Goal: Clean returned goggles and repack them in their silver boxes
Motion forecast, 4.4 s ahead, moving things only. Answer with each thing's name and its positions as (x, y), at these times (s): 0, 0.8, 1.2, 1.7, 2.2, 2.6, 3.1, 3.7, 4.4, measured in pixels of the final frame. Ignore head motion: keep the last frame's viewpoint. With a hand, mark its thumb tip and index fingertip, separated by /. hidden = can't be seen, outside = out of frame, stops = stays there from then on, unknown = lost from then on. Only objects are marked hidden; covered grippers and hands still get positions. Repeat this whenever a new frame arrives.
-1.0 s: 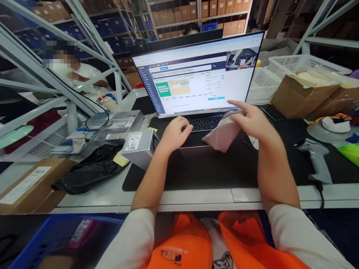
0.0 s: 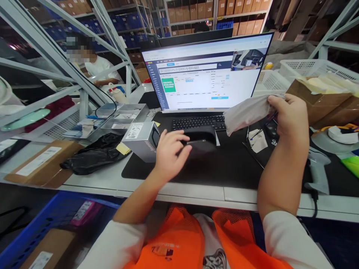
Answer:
gray drawstring pouch: (247, 114) (206, 163) (200, 169) (199, 167) (201, 164) (203, 167) (201, 171) (208, 164) hidden
black goggle case: (197, 140) (195, 167) (206, 180) (202, 177) (204, 174) (203, 177) (200, 180) (207, 171) (219, 166)
left hand: (189, 146)/(182, 156) (202, 181)/(194, 158) (199, 178)/(195, 165) (189, 174)/(188, 171) (188, 180)/(186, 168) (190, 187)/(186, 174) (192, 191)/(187, 182) (197, 173)/(192, 167) (221, 181)/(226, 160)
right hand: (268, 98)/(269, 98) (228, 159)/(232, 153) (214, 173)/(217, 171) (221, 168)/(218, 170) (226, 167)/(223, 164) (223, 163)/(229, 171) (202, 176)/(209, 184) (228, 169)/(223, 161) (228, 168)/(224, 166)

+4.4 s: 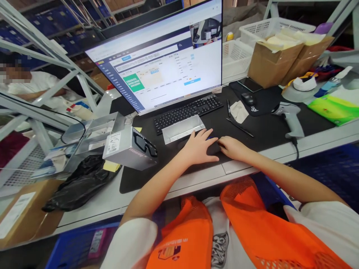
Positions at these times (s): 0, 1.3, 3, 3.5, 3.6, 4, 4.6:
black goggle case: (212, 148) (206, 149) (159, 100) (180, 111) (179, 118) (182, 127) (182, 136)
silver inner box tray: (182, 129) (182, 129) (164, 133) (170, 133) (170, 133) (170, 133) (168, 151)
left hand: (217, 160)/(216, 140) (216, 148)/(214, 147) (134, 105)/(139, 104) (155, 109)/(160, 112) (154, 114)/(160, 118) unknown
right hand: (220, 146)/(217, 146) (201, 145)/(204, 148) (171, 127)/(174, 124) (191, 94)/(188, 95) (189, 100)/(188, 103) (188, 115)/(186, 107) (185, 142)/(179, 126)

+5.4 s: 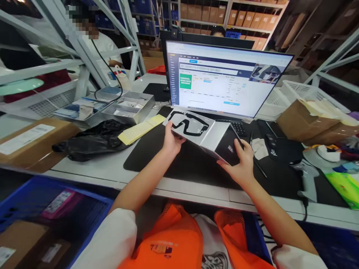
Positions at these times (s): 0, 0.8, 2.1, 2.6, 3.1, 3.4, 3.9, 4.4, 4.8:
black goggle case: (230, 147) (227, 156) hidden hidden hidden hidden hidden hidden hidden
silver inner box tray: (225, 153) (227, 162) hidden hidden hidden hidden hidden hidden hidden
silver box sleeve with goggle picture: (194, 129) (191, 136) (211, 138) (211, 143) (211, 142) (216, 145) (221, 155) (217, 154) (215, 150)
gray barcode scanner: (307, 178) (307, 178) hidden (305, 176) (274, 175) (249, 171) stops
left hand: (170, 119)/(174, 123) (176, 131)/(172, 129) (204, 157)/(189, 130) (198, 150)/(195, 133) (199, 152)/(194, 131) (205, 163)/(198, 135) (205, 173)/(204, 141) (203, 176)/(205, 142) (202, 174)/(206, 138)
right hand: (219, 159)/(233, 138) (245, 160)/(242, 149) unknown

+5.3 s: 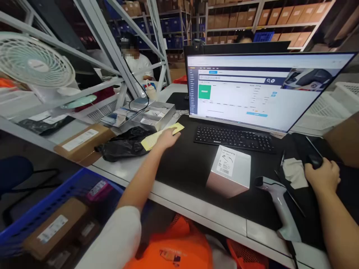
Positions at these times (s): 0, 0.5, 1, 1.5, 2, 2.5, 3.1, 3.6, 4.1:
yellow sticker sheet: (160, 137) (173, 129) (186, 127) (219, 125) (214, 121) (205, 135) (174, 119) (173, 122) (176, 131)
left hand: (180, 133)/(177, 128) (177, 132)/(171, 128) (187, 123)/(187, 121) (211, 137)/(212, 137) (209, 135)/(208, 139) (205, 131)/(206, 132) (173, 110)/(172, 109) (171, 115)/(171, 114) (187, 115)/(185, 112)
right hand: (310, 162)/(325, 158) (309, 163)/(322, 157) (315, 150)/(314, 144) (214, 134)/(218, 140) (214, 133)/(210, 137) (217, 131)/(217, 135) (244, 165)/(244, 172) (245, 186)/(239, 166) (252, 189)/(253, 170)

